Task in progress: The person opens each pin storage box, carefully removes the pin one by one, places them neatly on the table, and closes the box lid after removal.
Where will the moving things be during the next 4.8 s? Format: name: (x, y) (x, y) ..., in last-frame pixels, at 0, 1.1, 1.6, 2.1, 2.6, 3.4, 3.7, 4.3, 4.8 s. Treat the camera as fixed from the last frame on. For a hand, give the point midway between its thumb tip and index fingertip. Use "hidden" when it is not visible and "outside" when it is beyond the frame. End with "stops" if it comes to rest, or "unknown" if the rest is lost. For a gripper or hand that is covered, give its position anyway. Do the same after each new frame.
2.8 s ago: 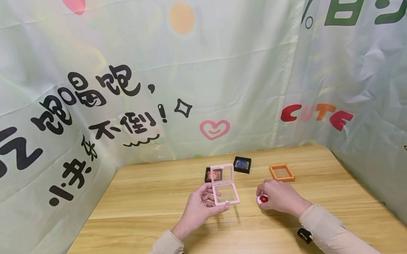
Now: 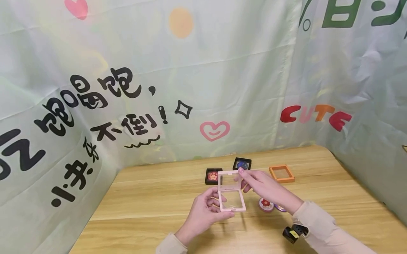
left hand: (234, 202) (232, 200) (231, 201) (231, 199) (232, 197) (231, 192) stops
right hand: (240, 176) (238, 183) (237, 186) (237, 192) (238, 192) (239, 195) stops

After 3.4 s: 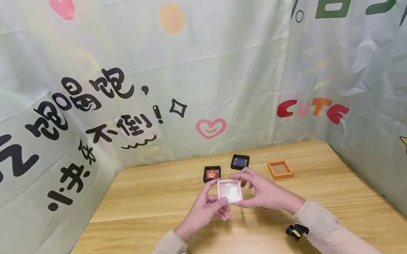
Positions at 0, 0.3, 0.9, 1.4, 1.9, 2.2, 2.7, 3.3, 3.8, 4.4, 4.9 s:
pink pin storage box: (230, 191) (229, 192) (229, 192) (229, 192) (232, 194) (232, 194) (236, 192) (245, 181) (252, 173) (257, 171) (260, 171)
right hand: (237, 192) (236, 193) (236, 194) (236, 195) (233, 196) (233, 196) (237, 195) (247, 182) (253, 174) (258, 173) (261, 172)

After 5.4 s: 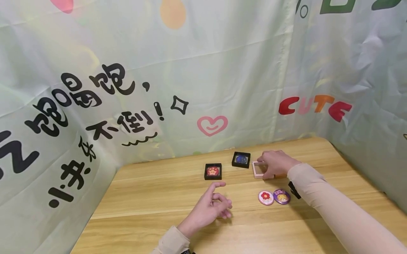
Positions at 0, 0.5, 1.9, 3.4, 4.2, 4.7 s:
left hand: (233, 194) (234, 194) (235, 181) (238, 164) (243, 170) (242, 171)
right hand: (264, 172) (264, 172) (259, 159) (252, 160) (252, 164) (254, 166)

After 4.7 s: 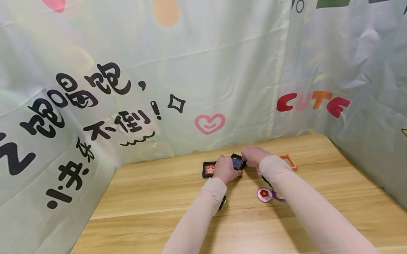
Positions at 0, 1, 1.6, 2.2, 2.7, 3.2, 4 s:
black pin storage box: (237, 163) (237, 166) (237, 167) (237, 169) (236, 170) (236, 173) (238, 175)
round blue pin: (237, 163) (237, 166) (237, 167) (236, 169) (236, 170) (236, 173) (238, 174)
left hand: (240, 169) (240, 173) (239, 174) (239, 175) (239, 177) stops
right hand: (253, 164) (251, 163) (251, 164) (249, 167) (248, 169) (251, 173) (253, 183)

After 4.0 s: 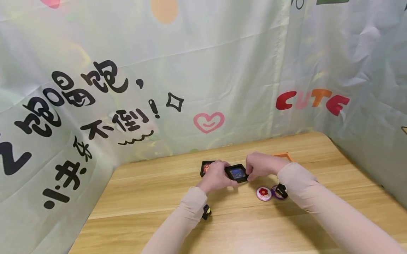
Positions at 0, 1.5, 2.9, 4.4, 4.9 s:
black pin storage box: (237, 174) (235, 173) (230, 182) (228, 194) (227, 194)
round blue pin: (237, 173) (234, 173) (230, 183) (228, 194) (227, 194)
left hand: (238, 177) (232, 174) (231, 187) (231, 199) (230, 199)
right hand: (252, 181) (238, 175) (234, 184) (241, 202) (240, 202)

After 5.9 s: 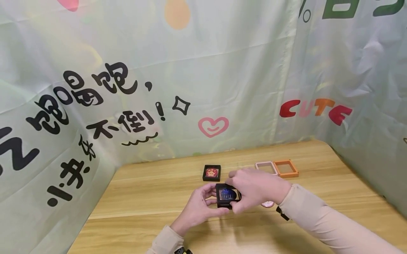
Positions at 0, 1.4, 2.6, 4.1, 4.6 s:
black pin storage box: (228, 195) (230, 193) (233, 191) (223, 182) (221, 181)
round blue pin: (228, 195) (230, 193) (233, 195) (223, 186) (221, 185)
left hand: (231, 199) (231, 196) (231, 196) (222, 189) (221, 187)
right hand: (237, 200) (234, 183) (235, 177) (236, 179) (225, 187)

